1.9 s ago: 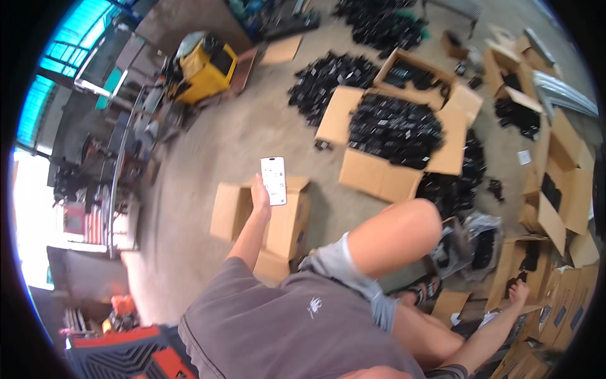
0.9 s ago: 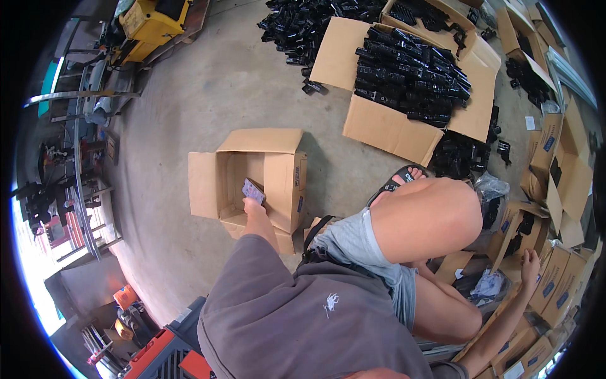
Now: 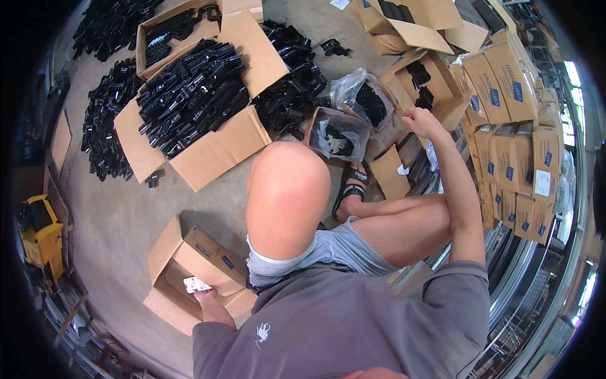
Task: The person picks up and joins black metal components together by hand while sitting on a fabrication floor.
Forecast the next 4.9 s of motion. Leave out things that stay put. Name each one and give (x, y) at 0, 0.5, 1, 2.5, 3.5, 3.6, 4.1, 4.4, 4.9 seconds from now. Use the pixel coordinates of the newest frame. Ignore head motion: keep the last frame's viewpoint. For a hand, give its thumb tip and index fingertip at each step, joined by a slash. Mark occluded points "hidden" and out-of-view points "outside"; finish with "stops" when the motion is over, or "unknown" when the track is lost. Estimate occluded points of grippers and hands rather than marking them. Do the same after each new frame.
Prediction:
black metal L-shaped joint half: hidden hidden hidden (406, 68) (436, 90) (435, 89) (424, 82) (410, 68) (405, 70)
black metal L-shaped joint half: hidden hidden hidden (411, 65) (448, 84) (446, 82) (439, 82) (435, 83) (446, 85)
left hand: (194, 286)/(195, 281) (186, 286)/(186, 289) (217, 223)/(226, 227) (389, 114)/(390, 70) (434, 97)/(435, 100) (436, 98)/(438, 100) (432, 99)/(430, 96) (417, 98)/(412, 93) (424, 93)/(421, 87)
right hand: (404, 119)/(405, 116) (414, 109)/(415, 107) (425, 102)/(425, 103) (399, 67)/(390, 54) (445, 82)/(438, 68) (445, 83)/(435, 70) (437, 81)/(437, 64) (433, 86)/(433, 70) (452, 91)/(447, 76)

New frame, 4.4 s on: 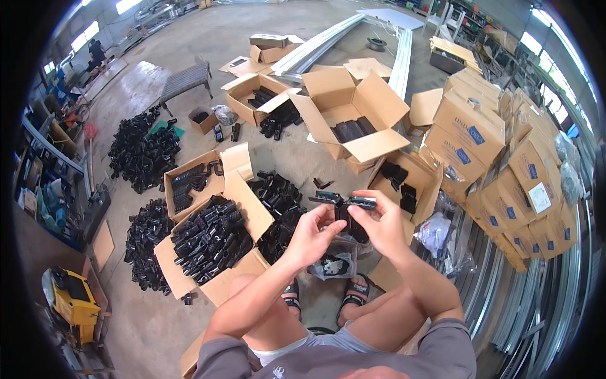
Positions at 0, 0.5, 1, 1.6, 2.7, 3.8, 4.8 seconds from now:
black metal L-shaped joint half: (333, 202) (325, 208) (328, 202) (331, 208) hidden (326, 221) (325, 227)
black metal L-shaped joint half: (356, 204) (360, 203) (360, 204) (359, 206) hidden (339, 218) (340, 216)
left hand: (345, 222)/(341, 220) (342, 219)/(344, 213) (339, 214)/(340, 197) (346, 228)/(349, 216) (294, 223)/(286, 206) (321, 233)/(315, 212) (328, 238)/(320, 215)
right hand: (351, 208)/(355, 192) (363, 206)/(361, 194) (362, 206)/(362, 194) (363, 206)/(359, 196) (364, 227)/(366, 227) (352, 225)/(353, 213) (356, 216)/(356, 200)

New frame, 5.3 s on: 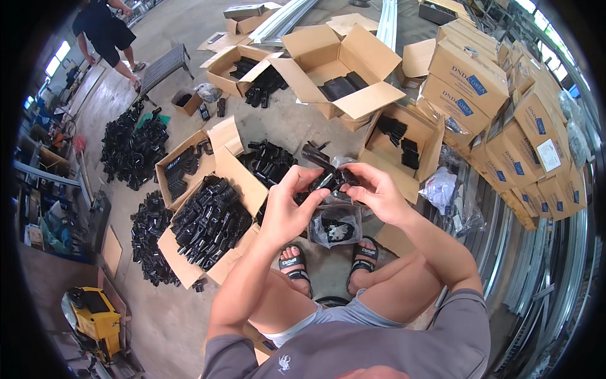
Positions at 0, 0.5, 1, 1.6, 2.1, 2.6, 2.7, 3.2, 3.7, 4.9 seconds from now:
black metal L-shaped joint half: (322, 182) (326, 187) (330, 186) (291, 151) (286, 148) (291, 149) (293, 147) (294, 150) (294, 150) (287, 148)
black metal L-shaped joint half: (324, 159) (329, 166) (328, 167) (314, 141) (310, 139) (315, 140) (316, 138) (317, 138) (317, 138) (312, 138)
left hand: (326, 191)/(318, 175) (329, 197)/(323, 181) (336, 201)/(329, 183) (296, 164)/(300, 157) (292, 160)/(295, 155) (299, 160)/(300, 155) (300, 159)/(301, 154) (303, 158)/(305, 154) (302, 158)/(303, 155) (295, 159)/(296, 155)
right hand: (348, 189)/(340, 171) (352, 196)/(345, 173) (352, 191)/(347, 173) (347, 226)/(351, 223) (339, 234)/(340, 230) (339, 236)/(341, 232) (338, 236)/(340, 232) (339, 234)/(339, 231) (334, 234)/(334, 229) (327, 218)/(328, 217)

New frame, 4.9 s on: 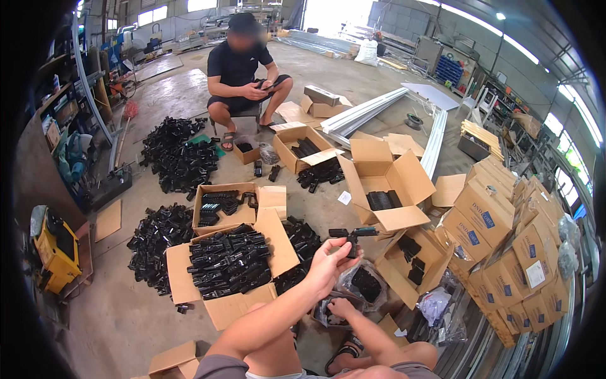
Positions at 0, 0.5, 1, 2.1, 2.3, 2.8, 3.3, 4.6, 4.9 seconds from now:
black metal L-shaped joint half: (343, 234) (345, 242) (355, 250) (356, 250) (355, 250) (354, 250) (355, 250) (357, 255) (344, 252)
black metal L-shaped joint half: (364, 233) (366, 243) (377, 255) (382, 256) (381, 257) (380, 256) (381, 257) (379, 270) (363, 267)
left hand: (346, 244)/(347, 241) (350, 251)/(349, 249) (361, 267)/(357, 258) (367, 271)/(359, 259) (366, 271)/(358, 259) (365, 270)/(357, 258) (366, 271)/(359, 258) (367, 279)/(363, 262) (350, 273)/(348, 260)
right hand: (329, 305)/(329, 304) (382, 260)/(375, 256) (372, 267)/(370, 260) (377, 268)/(376, 260) (376, 267)/(376, 260) (377, 268)/(376, 262) (377, 267)/(374, 263) (377, 272)/(383, 262) (387, 260)/(383, 259)

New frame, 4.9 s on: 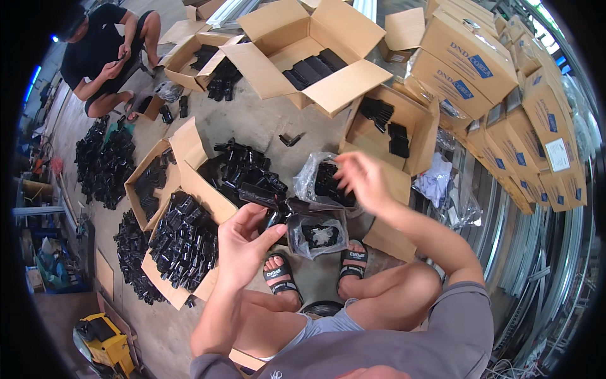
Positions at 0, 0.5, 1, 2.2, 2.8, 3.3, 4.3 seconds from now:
black metal L-shaped joint half: (262, 198) (230, 194) (246, 193) (297, 250) (307, 261) (310, 247) (289, 226)
black metal L-shaped joint half: (302, 208) (243, 211) (288, 206) (303, 233) (323, 244) (350, 230) (315, 220)
black metal joint half: hidden hidden (382, 129) (317, 238) (333, 245) (360, 227) (321, 223)
left hand: (284, 228)/(275, 206) (249, 222)/(239, 203) (262, 211)/(266, 187) (315, 260)/(309, 238) (329, 273)/(315, 252) (340, 288)/(336, 232) (311, 255)/(284, 239)
right hand: (346, 163)/(341, 160) (382, 131)/(384, 126) (388, 134)/(384, 127) (318, 261)/(310, 215) (325, 270)/(321, 238) (357, 243)/(351, 211) (328, 232)/(318, 206)

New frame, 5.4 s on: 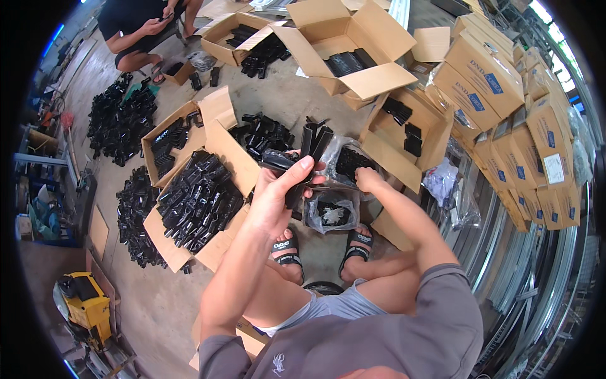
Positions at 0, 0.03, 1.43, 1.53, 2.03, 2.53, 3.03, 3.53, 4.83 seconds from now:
black metal L-shaped joint half: (284, 165) (281, 164) (274, 179) (271, 181) (272, 174) (272, 191) (279, 197) (313, 192) (291, 173)
black metal L-shaped joint half: (310, 144) (306, 143) (274, 137) (272, 136) (300, 153) (310, 178) (326, 187) (330, 168) (295, 140)
black metal joint half: (322, 145) (318, 143) (285, 136) (283, 136) (317, 153) (329, 180) (339, 187) (339, 169) (303, 137)
small black bolt: hidden hidden (343, 146) (337, 149) (324, 169) (326, 201) hidden hidden hidden
left hand: (307, 159)/(311, 158) (303, 157)/(308, 158) (265, 146)/(291, 143) (262, 147)/(290, 143) (297, 175)/(308, 158) (309, 209)/(305, 171) (319, 219)/(313, 177) (334, 209)/(322, 169) (300, 186)/(296, 144)
right hand: (354, 177)/(356, 176) (353, 176)/(355, 175) (349, 149)/(345, 142) (345, 153)/(342, 141) (316, 173)/(334, 168) (323, 203)/(337, 190) (327, 207)/(339, 195) (336, 169)/(327, 174) (326, 216)/(328, 214)

